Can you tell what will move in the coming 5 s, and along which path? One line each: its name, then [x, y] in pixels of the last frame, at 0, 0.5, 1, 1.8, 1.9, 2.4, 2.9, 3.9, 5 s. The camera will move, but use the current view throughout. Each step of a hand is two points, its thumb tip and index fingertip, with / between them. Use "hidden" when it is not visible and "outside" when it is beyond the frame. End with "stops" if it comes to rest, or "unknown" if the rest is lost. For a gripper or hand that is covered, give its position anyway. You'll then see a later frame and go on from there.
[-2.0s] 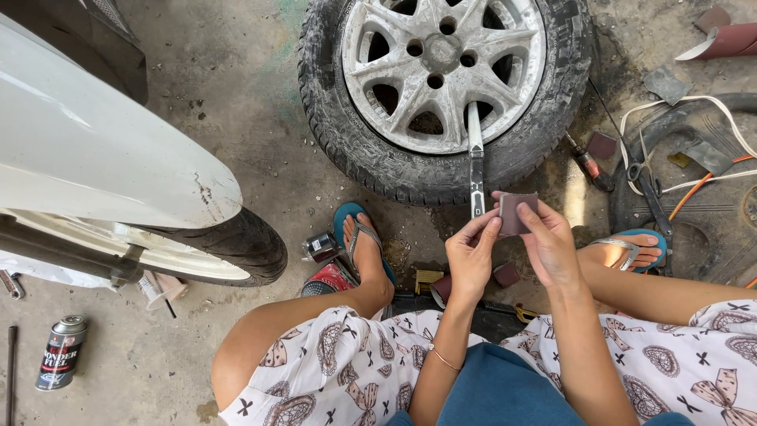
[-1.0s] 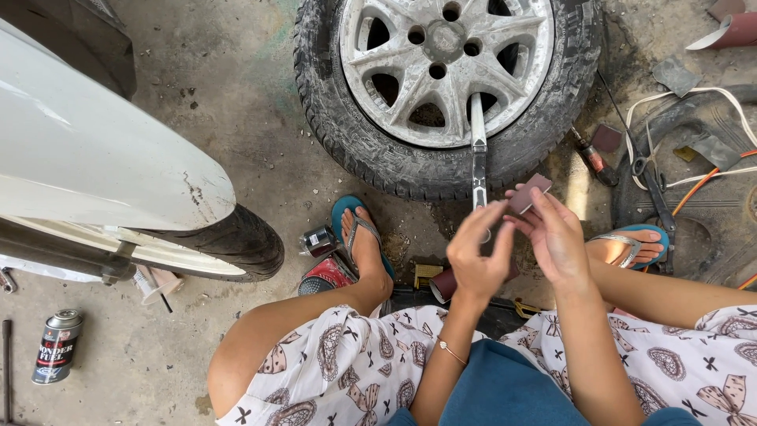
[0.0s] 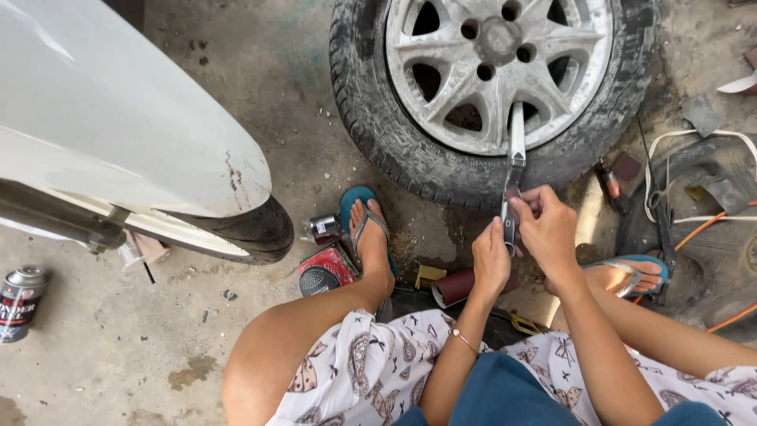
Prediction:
small maroon sandpaper piece: [516, 198] [519, 220] [519, 196] [519, 211] [519, 195] [519, 205] [521, 210] [517, 205] [520, 215]
left hand: [494, 217]/[518, 241] [498, 216]/[508, 242] [497, 218]/[503, 246] [503, 221]/[508, 214] stops
right hand: [511, 202]/[523, 203] [514, 221]/[525, 223] [514, 200]/[525, 202] [511, 217]/[522, 217] [515, 201]/[526, 201] [512, 209]/[523, 210] [510, 215]/[520, 216] [505, 209]/[517, 210] [514, 214]/[523, 218]

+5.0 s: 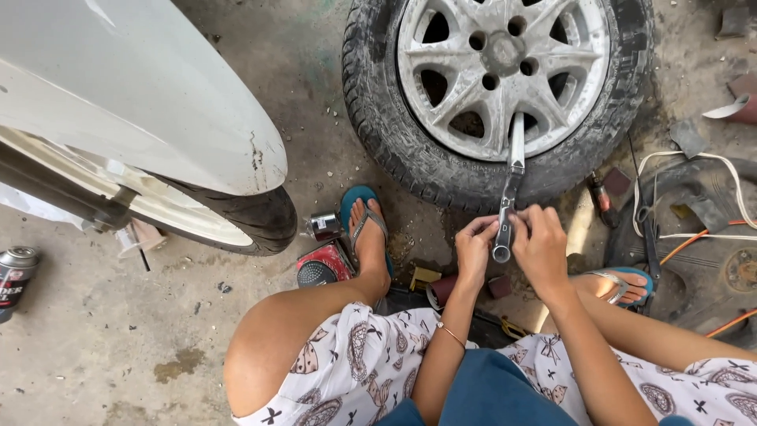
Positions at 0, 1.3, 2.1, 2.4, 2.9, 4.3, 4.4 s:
small maroon sandpaper piece: [518, 219] [509, 215] [616, 236] [650, 237] [633, 229] [529, 217] [537, 223]
left hand: [502, 223]/[503, 214] [496, 226]/[500, 218] [569, 260]/[540, 209] [570, 219]/[537, 168] [572, 216]/[562, 170] [493, 222]/[497, 253] [494, 218]/[484, 246]
right hand: [512, 218]/[521, 223] [504, 218]/[513, 223] [626, 232]/[627, 238] [664, 233]/[647, 235] [640, 230]/[643, 223] [527, 216]/[533, 220] [543, 219]/[545, 225]

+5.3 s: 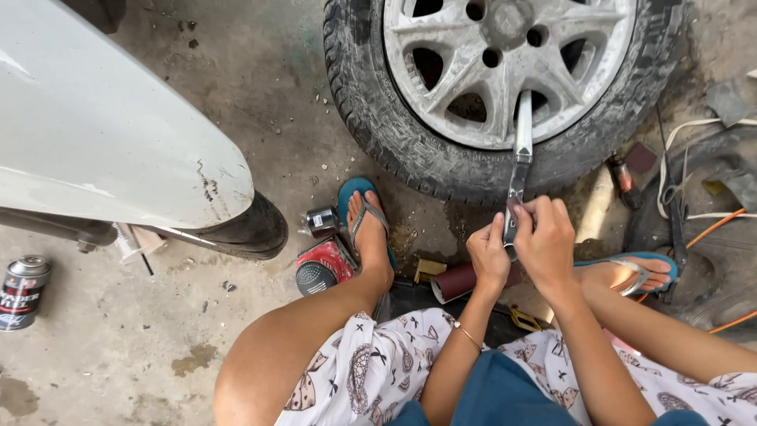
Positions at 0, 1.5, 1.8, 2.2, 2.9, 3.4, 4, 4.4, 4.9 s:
small maroon sandpaper piece: [516, 208] [515, 222] [516, 203] [514, 223] [523, 201] [522, 232] [524, 198] [520, 200] [518, 203]
right hand: [517, 207]/[526, 215] [508, 223]/[519, 231] [510, 206]/[524, 211] [513, 219]/[522, 226] [513, 205]/[524, 207] [512, 233]/[523, 236] [522, 199]/[531, 201] [516, 202]/[527, 205] [515, 206]/[527, 209]

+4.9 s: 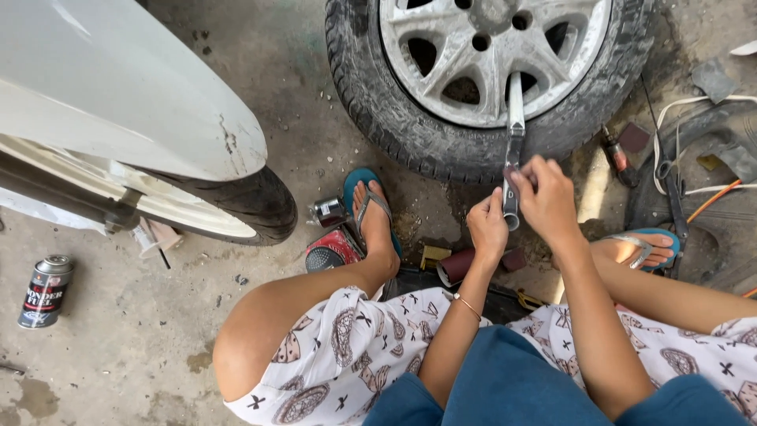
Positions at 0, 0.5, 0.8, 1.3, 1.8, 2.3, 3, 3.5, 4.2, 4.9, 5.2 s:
small maroon sandpaper piece: [515, 175] [513, 200] [514, 179] [508, 198] [512, 177] [512, 183] [511, 182] [511, 173] [509, 182] [514, 180] [512, 170]
right hand: [512, 178]/[523, 180] [511, 201]/[521, 204] [510, 180]/[521, 181] [506, 200]/[518, 204] [511, 177]/[521, 179] [510, 180]/[520, 188] [510, 179]/[518, 187] [510, 171]/[519, 180] [508, 181]/[517, 191] [512, 181]/[522, 186] [513, 168]/[520, 178]

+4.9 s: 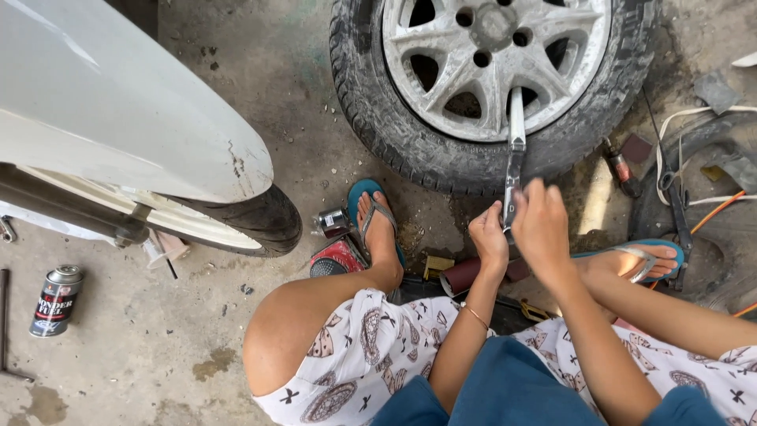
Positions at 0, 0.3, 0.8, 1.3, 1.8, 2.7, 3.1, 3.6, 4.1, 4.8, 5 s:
small maroon sandpaper piece: [518, 195] [517, 185] [553, 180] [626, 249] [642, 226] [539, 182] [535, 182] [534, 203] [537, 207] [540, 203] [540, 193]
left hand: [499, 205]/[504, 228] [499, 205]/[504, 228] [495, 202]/[501, 222] [588, 216]/[603, 203] [645, 232]/[637, 225] [506, 204]/[534, 239] [499, 201]/[527, 238] [494, 206]/[516, 238] [501, 202]/[513, 237] [500, 206]/[508, 231] [500, 198]/[508, 214]
right hand: [517, 196]/[526, 202] [517, 183]/[524, 194] [558, 171]/[559, 178] [649, 227]/[601, 237] [692, 236]/[606, 195] [523, 180]/[539, 174] [518, 182]/[536, 179] [516, 203]/[535, 198] [524, 203]/[538, 207] [531, 199]/[538, 200] [527, 192]/[536, 191]

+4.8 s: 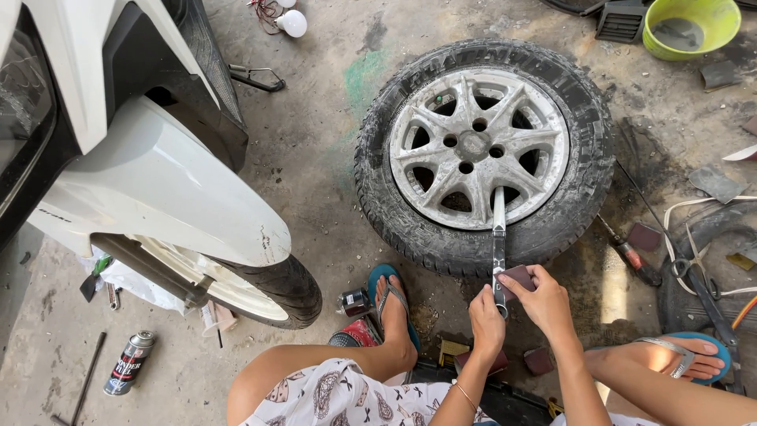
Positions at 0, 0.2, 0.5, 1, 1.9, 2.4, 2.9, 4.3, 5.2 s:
small maroon sandpaper piece: [515, 282] [514, 273] [514, 275] [513, 282] [514, 278] [510, 273] [506, 290] [506, 265] [505, 261]
left hand: [485, 286]/[495, 310] [482, 279]/[494, 294] [486, 284]/[495, 296] [487, 285]/[497, 298] [497, 282]/[497, 302] [481, 282]/[495, 307] [479, 282]/[501, 304] stops
right hand: [501, 277]/[516, 280] [498, 271]/[514, 272] [502, 272]/[521, 292] [501, 280]/[517, 295] [497, 265]/[512, 273] [495, 271]/[515, 283] [493, 288]/[514, 297] [494, 259]/[515, 268] [493, 256]/[512, 265]

